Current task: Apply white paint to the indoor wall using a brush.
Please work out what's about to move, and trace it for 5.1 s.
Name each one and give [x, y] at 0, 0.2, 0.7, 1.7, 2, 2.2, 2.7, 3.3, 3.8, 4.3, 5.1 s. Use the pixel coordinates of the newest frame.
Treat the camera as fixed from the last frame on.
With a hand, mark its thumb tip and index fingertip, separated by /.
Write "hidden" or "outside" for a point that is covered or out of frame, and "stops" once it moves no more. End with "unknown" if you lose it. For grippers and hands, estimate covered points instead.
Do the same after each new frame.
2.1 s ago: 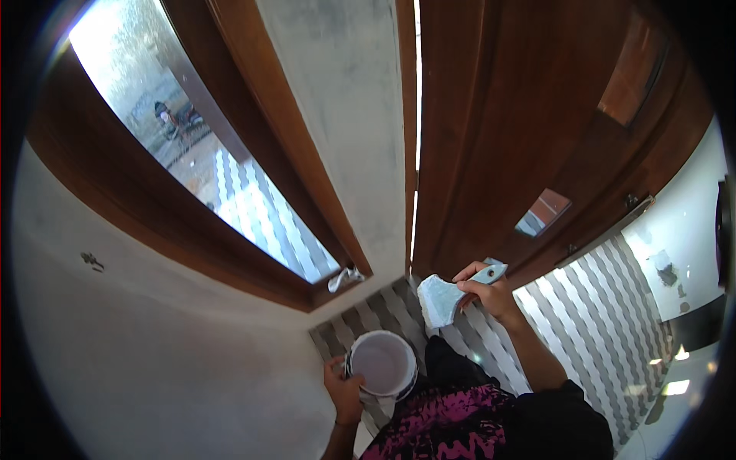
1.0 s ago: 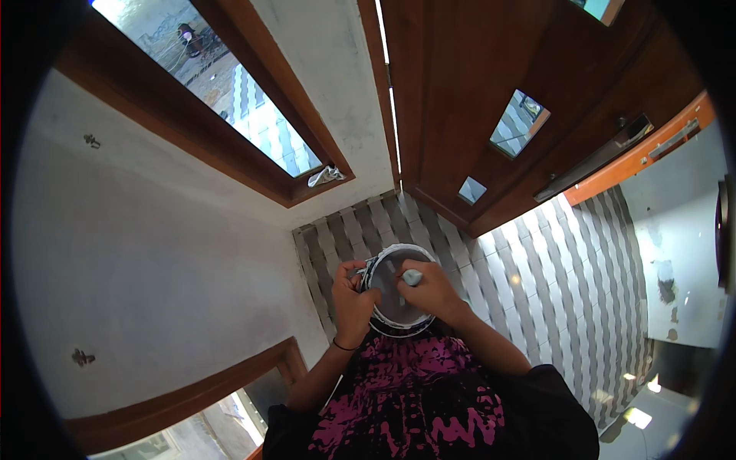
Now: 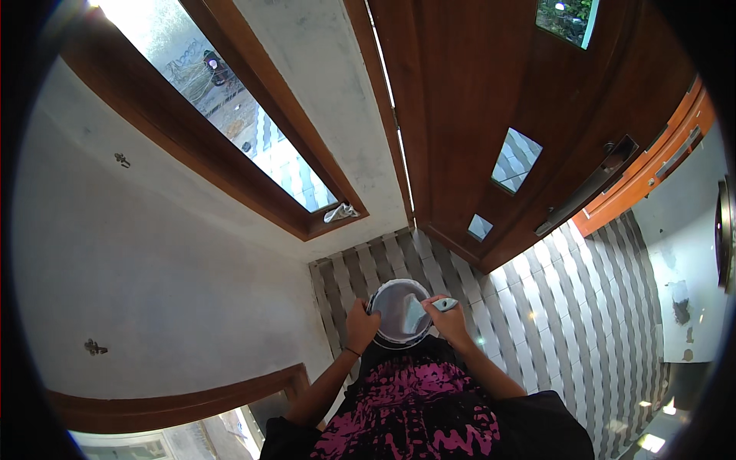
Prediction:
white paint bucket: [400, 312] [400, 313] [379, 292] [340, 221] [335, 220] [337, 221] [342, 217] [338, 222] [335, 215] [331, 215] [311, 226]
wide pale blue paintbrush: [424, 309] [421, 305] [400, 280] [350, 214] [351, 210] [353, 214] [357, 210] [348, 216] [349, 208] [363, 204] [384, 190]
left hand: [376, 311]/[366, 306] [376, 316]/[366, 312] [357, 289]/[348, 290] [320, 217]/[322, 216] [316, 217]/[320, 214] [318, 219]/[322, 216] [321, 214]/[323, 214] [318, 219]/[321, 217] [315, 214]/[318, 212] [315, 214]/[317, 212] [295, 225]/[297, 222]
right hand: [426, 303]/[426, 304] [421, 297]/[421, 298] [401, 275]/[401, 276] [356, 216]/[357, 215] [356, 212]/[359, 212] [355, 215]/[359, 215] [361, 208]/[363, 209] [349, 218]/[351, 217] [348, 214]/[350, 211] [371, 209]/[374, 208] [387, 194]/[390, 193]

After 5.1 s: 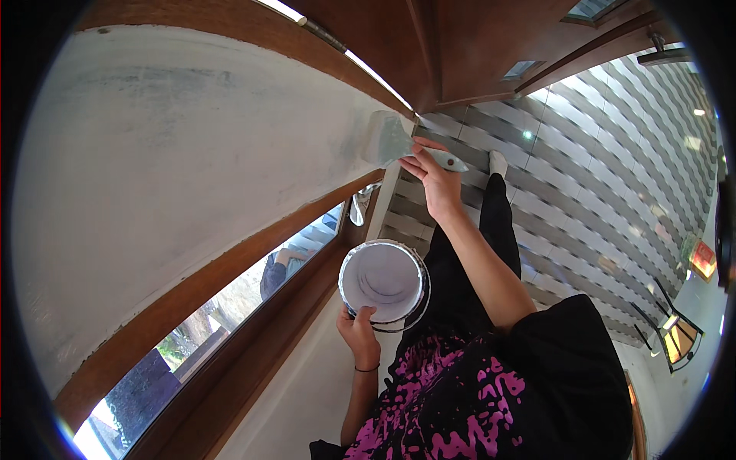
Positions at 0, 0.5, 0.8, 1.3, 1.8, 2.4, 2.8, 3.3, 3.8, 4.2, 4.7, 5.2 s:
wide pale blue paintbrush: [406, 146] [368, 160] [331, 178] [399, 147] [351, 132] [392, 147] [371, 134] [240, 117] [349, 125] [399, 147] [350, 151] [380, 161]
right hand: [419, 149]/[415, 141] [366, 167]/[367, 152] [345, 185]/[340, 166] [406, 144]/[402, 139] [355, 134]/[349, 120] [398, 146]/[394, 140] [374, 137]/[374, 130] [236, 119]/[233, 90] [364, 125]/[359, 112] [403, 147]/[403, 141] [365, 156]/[360, 139] [392, 163]/[384, 154]

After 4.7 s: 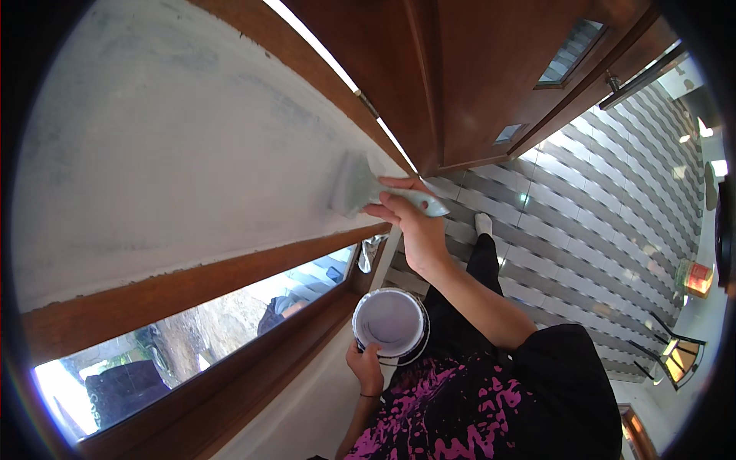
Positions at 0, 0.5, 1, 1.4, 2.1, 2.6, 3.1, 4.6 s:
white paint bucket: [389, 323] [391, 319] [384, 328] [386, 326] [383, 327] [385, 316] [399, 309] [430, 342]
wide pale blue paintbrush: [377, 191] [394, 207] [404, 193] [386, 188] [409, 202] [395, 181] [369, 152] [441, 210]
left hand: [376, 344]/[374, 340] [378, 339]/[377, 332] [372, 350]/[369, 343] [374, 347]/[372, 341] [371, 348]/[369, 341] [374, 339]/[371, 332] [380, 327]/[377, 326] [420, 369]/[416, 372]
right hand: [388, 195]/[384, 183] [403, 208]/[397, 201] [405, 192]/[404, 188] [391, 198]/[386, 187] [416, 202]/[414, 198] [403, 178]/[402, 174] [385, 153]/[378, 140] [452, 203]/[446, 200]

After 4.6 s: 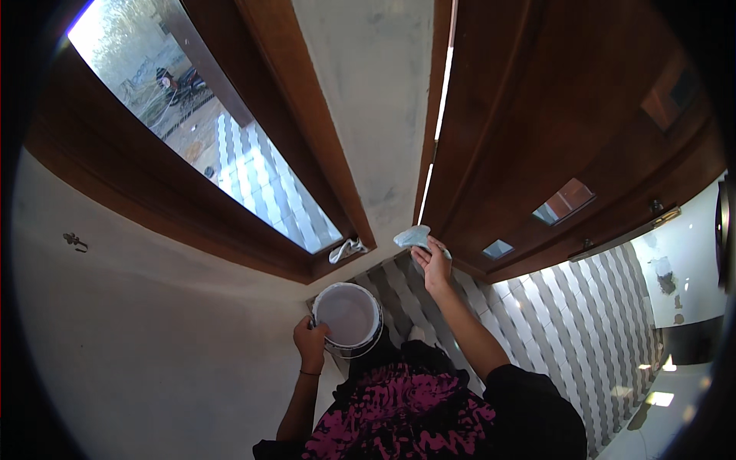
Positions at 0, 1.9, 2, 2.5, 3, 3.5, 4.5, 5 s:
white paint bucket: [347, 316] [312, 291] [313, 292] [313, 301] [311, 305] [310, 309] [310, 305] [309, 302]
wide pale blue paintbrush: [420, 240] [395, 222] [398, 214] [392, 238] [394, 224] [389, 230] [404, 234] [411, 207]
left hand: [325, 329]/[320, 330] [291, 295]/[291, 285] [293, 295]/[293, 285] [293, 305]/[293, 296] [292, 310]/[291, 301] [291, 315]/[290, 305] [293, 312]/[293, 303] [290, 307]/[290, 298]
right hand: [430, 240]/[427, 238] [396, 227]/[398, 224] [404, 223]/[404, 220] [395, 240]/[396, 239] [405, 237]/[407, 233] [392, 236]/[395, 235] [406, 236]/[411, 233] [424, 216]/[422, 208]

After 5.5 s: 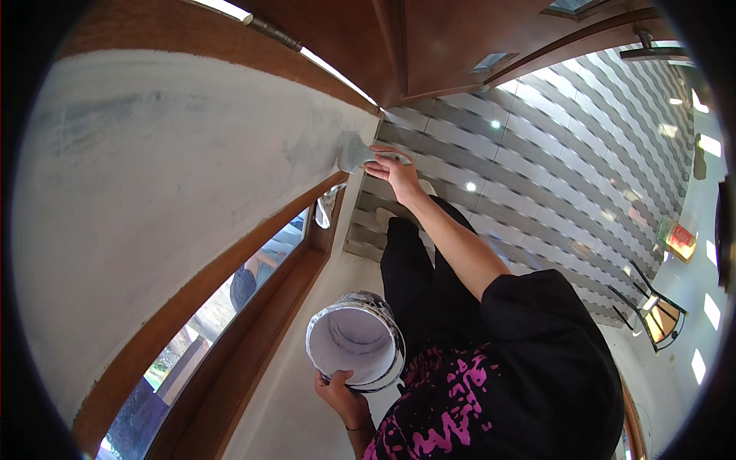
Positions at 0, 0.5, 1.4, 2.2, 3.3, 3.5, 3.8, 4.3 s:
white paint bucket: [355, 343] [356, 340] [357, 341] [358, 339] [353, 340] [353, 339] [354, 336] [356, 324]
wide pale blue paintbrush: [366, 154] [360, 132] [368, 152] [364, 130] [322, 163] [336, 141] [364, 155] [266, 148]
left hand: [345, 373]/[333, 359] [350, 372]/[339, 356] [347, 372]/[338, 356] [351, 371]/[341, 357] [346, 370]/[337, 357] [348, 372]/[337, 355] [346, 366]/[337, 353] [349, 350]/[343, 348]
right hand: [379, 152]/[373, 146] [368, 143]/[362, 133] [382, 157]/[376, 148] [371, 136]/[366, 126] [370, 165]/[344, 149] [367, 150]/[350, 137] [374, 154]/[371, 148] [282, 136]/[281, 128]

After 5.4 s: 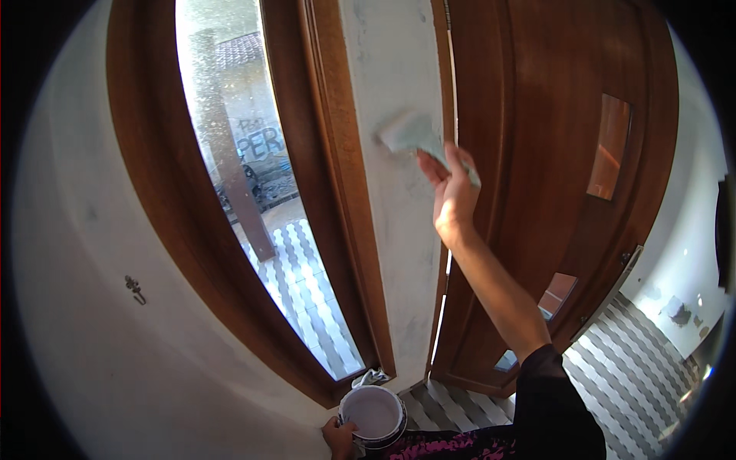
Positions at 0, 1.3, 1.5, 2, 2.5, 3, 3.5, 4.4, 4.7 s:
white paint bucket: [371, 415] outside outside outside outside outside outside [419, 420] [412, 413]
wide pale blue paintbrush: [425, 141] [473, 446] [481, 452] outside outside outside outside [443, 391] [429, 364]
left hand: [352, 427]/[345, 428] outside outside outside outside outside outside [408, 433]/[405, 433] [404, 426]/[401, 429]
right hand: [450, 150]/[446, 147] [496, 431]/[481, 439] [502, 438]/[486, 442] outside outside outside [507, 459]/[504, 455] [460, 389]/[454, 387] [446, 367]/[443, 361]

